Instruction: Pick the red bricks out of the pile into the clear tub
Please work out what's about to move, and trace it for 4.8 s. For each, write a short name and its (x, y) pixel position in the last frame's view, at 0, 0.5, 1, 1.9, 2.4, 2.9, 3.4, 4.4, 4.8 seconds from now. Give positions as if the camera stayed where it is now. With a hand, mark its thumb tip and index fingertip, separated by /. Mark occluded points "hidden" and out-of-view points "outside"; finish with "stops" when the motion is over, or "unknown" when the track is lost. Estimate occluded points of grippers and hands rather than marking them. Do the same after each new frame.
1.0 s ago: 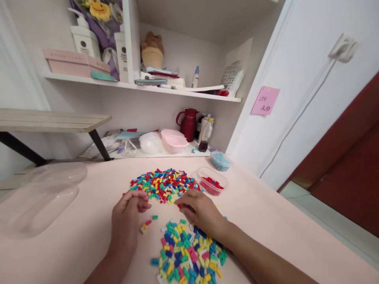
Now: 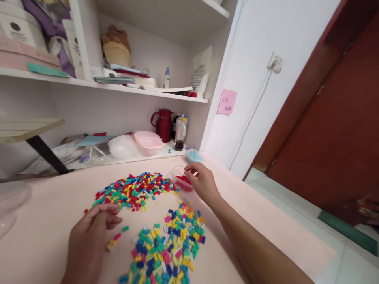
small red brick: hidden hidden hidden hidden (138, 217) (141, 220) (148, 223) hidden hidden
left hand: (108, 213)/(114, 210) (110, 212)/(116, 209) (127, 208)/(135, 208) (125, 214)/(134, 212) (132, 220)/(143, 204) (120, 220)/(130, 207) (120, 215)/(130, 210) (117, 217)/(125, 211) (124, 217)/(134, 212)
right hand: (188, 173)/(185, 172) (174, 188)/(166, 189) (151, 217)/(143, 219) (146, 237)/(136, 217) (146, 228)/(139, 225) (154, 213)/(145, 216) (152, 221)/(149, 223) (186, 175)/(182, 168) (157, 208)/(148, 208)

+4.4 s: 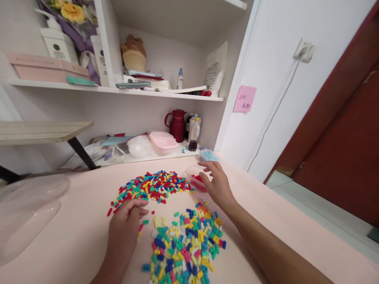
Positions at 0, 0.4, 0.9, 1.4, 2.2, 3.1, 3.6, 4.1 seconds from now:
small red brick: (153, 212) (153, 212) (155, 210) (160, 209) hidden (195, 180) hidden hidden
left hand: (138, 209)/(145, 204) (144, 210)/(153, 207) (133, 208)/(141, 204) (129, 209)/(136, 203) (131, 207)/(138, 204) stops
right hand: (202, 174)/(198, 167) (175, 204)/(166, 203) (172, 211)/(155, 210) (171, 208)/(160, 208) (170, 213)/(167, 216) (200, 177)/(192, 175) (195, 189)/(185, 185) (195, 188)/(185, 186)

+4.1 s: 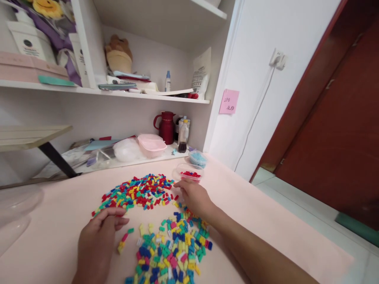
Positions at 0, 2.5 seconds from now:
right hand: (183, 191)/(174, 190) (217, 165)/(213, 168)

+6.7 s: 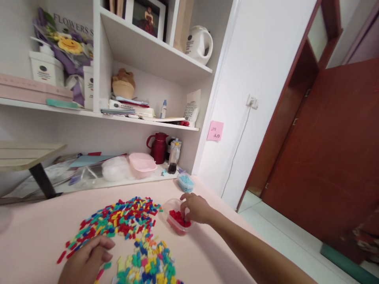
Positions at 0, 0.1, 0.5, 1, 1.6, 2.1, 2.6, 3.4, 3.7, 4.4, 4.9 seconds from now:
clear plastic tub: (178, 218) (178, 218) (178, 218) (177, 216) (171, 204) (175, 204) stops
left hand: (103, 250)/(107, 246) (102, 250)/(107, 246) (103, 248)/(108, 246) (104, 249)/(110, 248) (103, 250)/(110, 248) (104, 248)/(109, 248) (107, 247)/(110, 249) (107, 251)/(115, 252) (108, 252)/(115, 253) (109, 252)/(117, 254) (110, 255)/(119, 257)
right hand: (188, 221)/(183, 219) (188, 219)/(183, 216) (179, 218)/(176, 214) (186, 231)/(175, 223) (179, 211)/(174, 207) (158, 229)/(148, 228) (160, 224)/(153, 223) (160, 230)/(152, 228) (160, 233)/(157, 232) (182, 205)/(177, 201) (156, 239)/(149, 240)

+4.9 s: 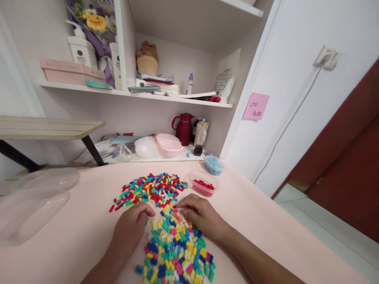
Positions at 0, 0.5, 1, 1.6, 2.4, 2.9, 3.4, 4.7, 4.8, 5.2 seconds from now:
left hand: (144, 214)/(152, 218) (144, 216)/(153, 219) (133, 206)/(140, 204) (95, 202)/(99, 193) (119, 187)/(131, 179) (142, 204)/(154, 199) (148, 217)/(164, 208) (149, 218)/(164, 217) stops
right hand: (184, 211)/(177, 209) (180, 209)/(178, 210) (181, 208)/(179, 211) (201, 191)/(199, 192) (191, 199)/(184, 191) (173, 221)/(168, 221) (184, 198)/(175, 196) (178, 218)/(166, 214) stops

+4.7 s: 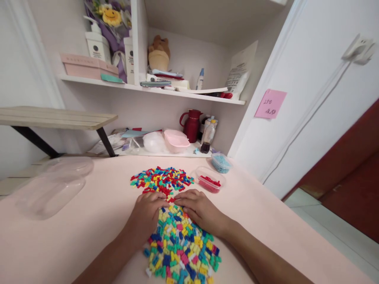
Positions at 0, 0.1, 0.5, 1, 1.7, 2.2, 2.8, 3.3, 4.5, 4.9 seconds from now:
left hand: (157, 208)/(171, 208) (157, 208)/(171, 208) (157, 208)/(171, 208) (157, 209)/(173, 206) (158, 208)/(172, 206) (157, 208)/(174, 204) (156, 208)/(173, 205) (157, 208)/(173, 205) (150, 204)/(163, 192) (151, 204)/(166, 203)
right hand: (184, 210)/(173, 205) (183, 210)/(174, 205) (184, 210)/(174, 204) (183, 210)/(173, 204) (185, 209)/(177, 201) (186, 209)/(176, 203) (184, 211)/(173, 205) (193, 197)/(181, 188) (180, 205)/(176, 198) (184, 200)/(176, 198)

